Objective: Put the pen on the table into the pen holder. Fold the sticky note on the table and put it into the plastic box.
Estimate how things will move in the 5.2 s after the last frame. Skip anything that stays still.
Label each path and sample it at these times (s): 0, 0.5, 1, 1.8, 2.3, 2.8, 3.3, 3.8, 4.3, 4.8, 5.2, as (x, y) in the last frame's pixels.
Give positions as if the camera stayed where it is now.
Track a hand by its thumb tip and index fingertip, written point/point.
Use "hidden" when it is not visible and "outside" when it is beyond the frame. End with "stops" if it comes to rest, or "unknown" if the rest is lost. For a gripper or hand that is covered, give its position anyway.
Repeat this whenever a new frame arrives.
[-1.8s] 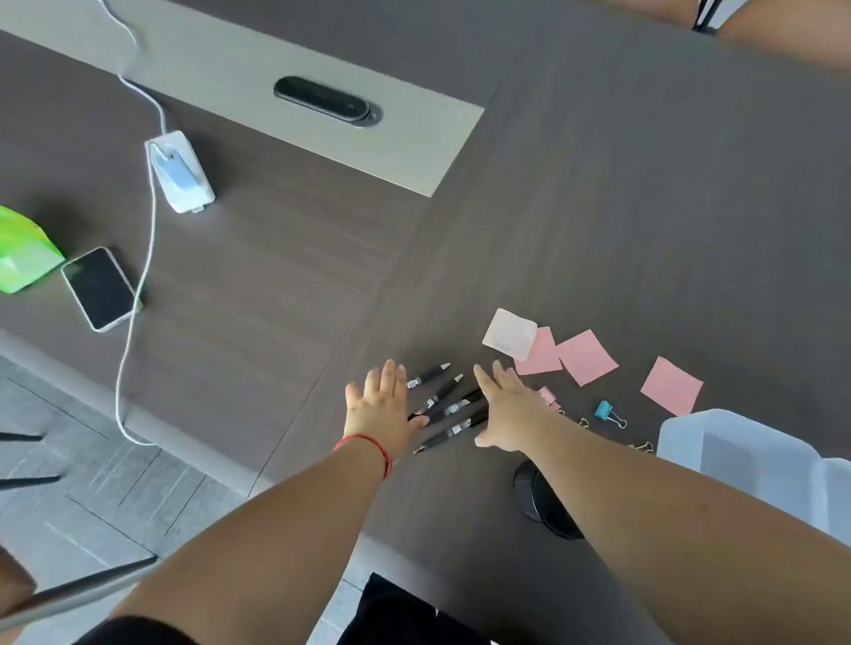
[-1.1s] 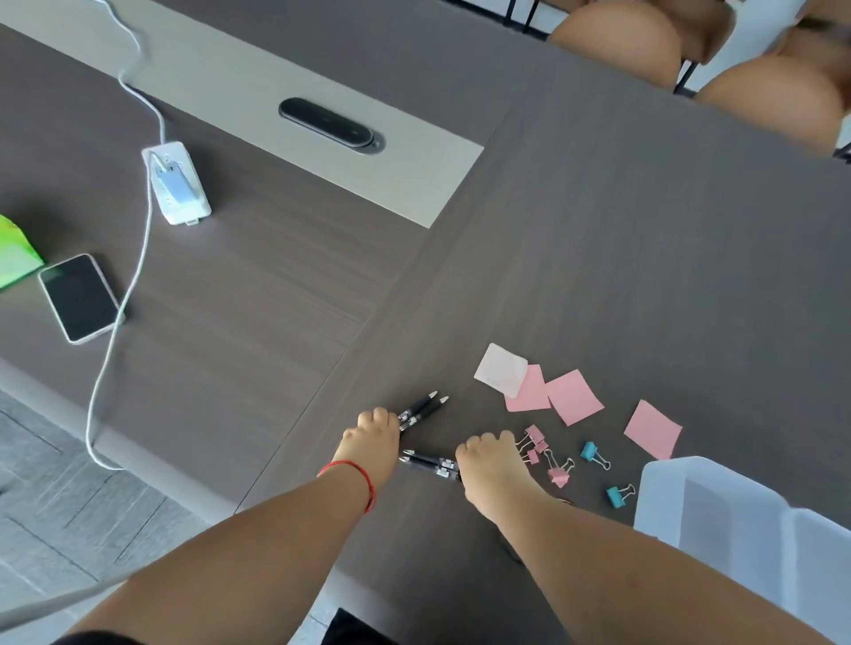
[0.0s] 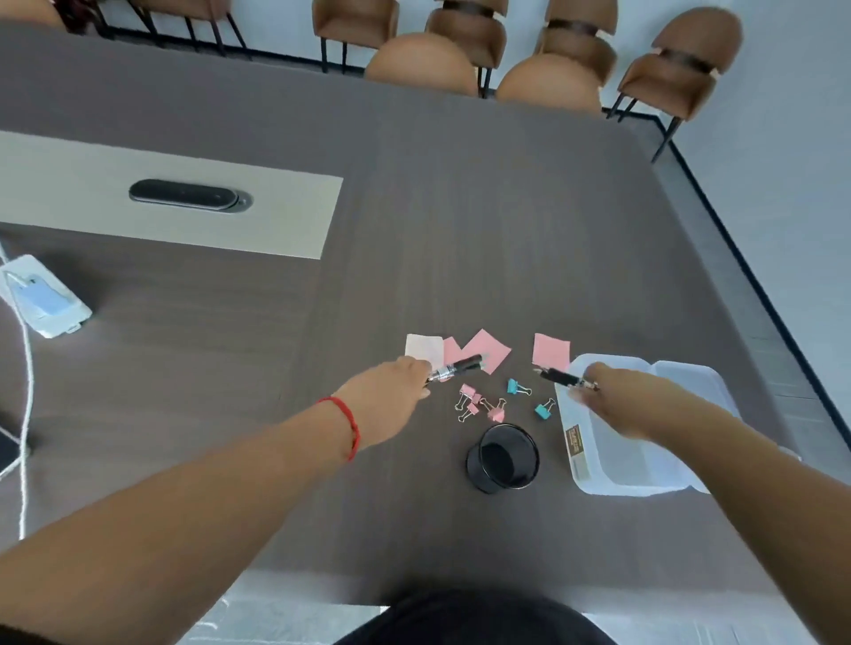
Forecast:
pair of black pens: (455, 368) (500, 448) stops
pair of black pens: (566, 379) (528, 454) (521, 453) (511, 451) stops
pale whitish sticky note: (424, 351) (424, 351) (424, 351) (424, 351) (427, 351) (438, 340) (474, 376) (441, 369) (441, 378) (465, 345) hidden
pink sticky note: (452, 351) (452, 351) (452, 351) (452, 351) (452, 351) (452, 351) (444, 348) (447, 358) (433, 360) (470, 333) (643, 346)
pink sticky note: (487, 350) (487, 350) (487, 350) (487, 350) (487, 350) (487, 350) (479, 355) (483, 335) (437, 357) (473, 329) (645, 344)
pink sticky note: (551, 352) (551, 352) (551, 352) (551, 352) (551, 353) (547, 340) (478, 359) (482, 338) (436, 358) (472, 330) (645, 345)
left hand: (423, 384)/(419, 378) (471, 455)/(470, 445) (473, 453)/(466, 449) (448, 392)/(428, 371) (428, 351)/(392, 351) (430, 336)/(434, 341) (459, 346)/(452, 357) (442, 362)/(416, 364) (418, 359)/(426, 358) (442, 349)/(435, 354) (601, 335)/(598, 331)
right hand: (575, 385)/(587, 391) (559, 469)/(547, 446) (533, 456)/(532, 450) (543, 403)/(540, 378) (562, 347)/(571, 347) (553, 334)/(565, 339) (502, 349)/(496, 331) (498, 331)/(501, 328) (456, 364)/(457, 359) (476, 323)/(473, 314) (653, 342)/(649, 331)

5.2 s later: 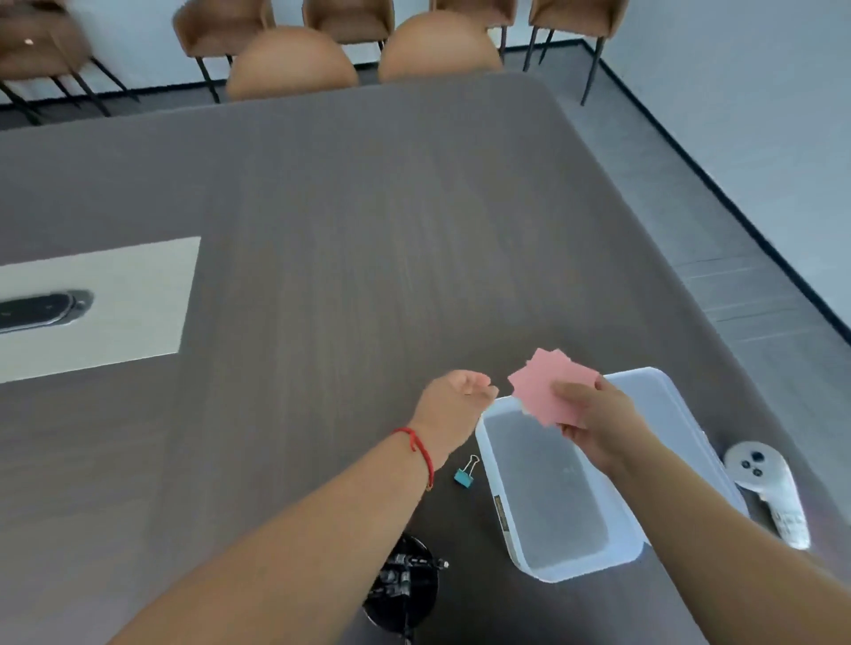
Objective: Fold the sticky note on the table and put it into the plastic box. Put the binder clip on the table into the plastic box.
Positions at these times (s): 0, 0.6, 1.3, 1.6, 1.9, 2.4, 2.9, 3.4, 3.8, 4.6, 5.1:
pink sticky note: (549, 387) (516, 435) (524, 442) stops
pink sticky note: (551, 386) (517, 435) (524, 442) stops
pink sticky note: (551, 386) (517, 435) (524, 442) stops
teal binder clip: (429, 454) (429, 454) (429, 454) (426, 444) (425, 443) (489, 456) (567, 472) (564, 485) (564, 485) (564, 485) hidden
teal binder clip: (464, 476) (464, 476) hidden hidden hidden hidden (568, 474) (544, 488) stops
pink binder clips: (397, 495) (397, 495) (407, 499) (400, 484) (393, 487) (378, 500) (360, 509) (367, 517) (371, 524) (388, 454) (574, 509)
left hand: (490, 391)/(490, 383) (462, 406)/(438, 373) (423, 509)/(404, 458) (394, 491)/(398, 468) (375, 487)/(383, 482) (364, 504)/(372, 499) (357, 507)/(357, 504) (369, 522)/(366, 520) (372, 529)/(372, 529) (385, 441)/(387, 450) (576, 499)/(564, 494)
right hand: (555, 387)/(551, 367) (524, 450)/(550, 415) (435, 490)/(449, 430) (421, 472)/(414, 450) (440, 471)/(426, 455) (437, 489)/(436, 484) (568, 479)/(549, 468) (595, 527)/(563, 508) (655, 605)/(625, 589) (618, 579)/(596, 565) (624, 548)/(606, 533)

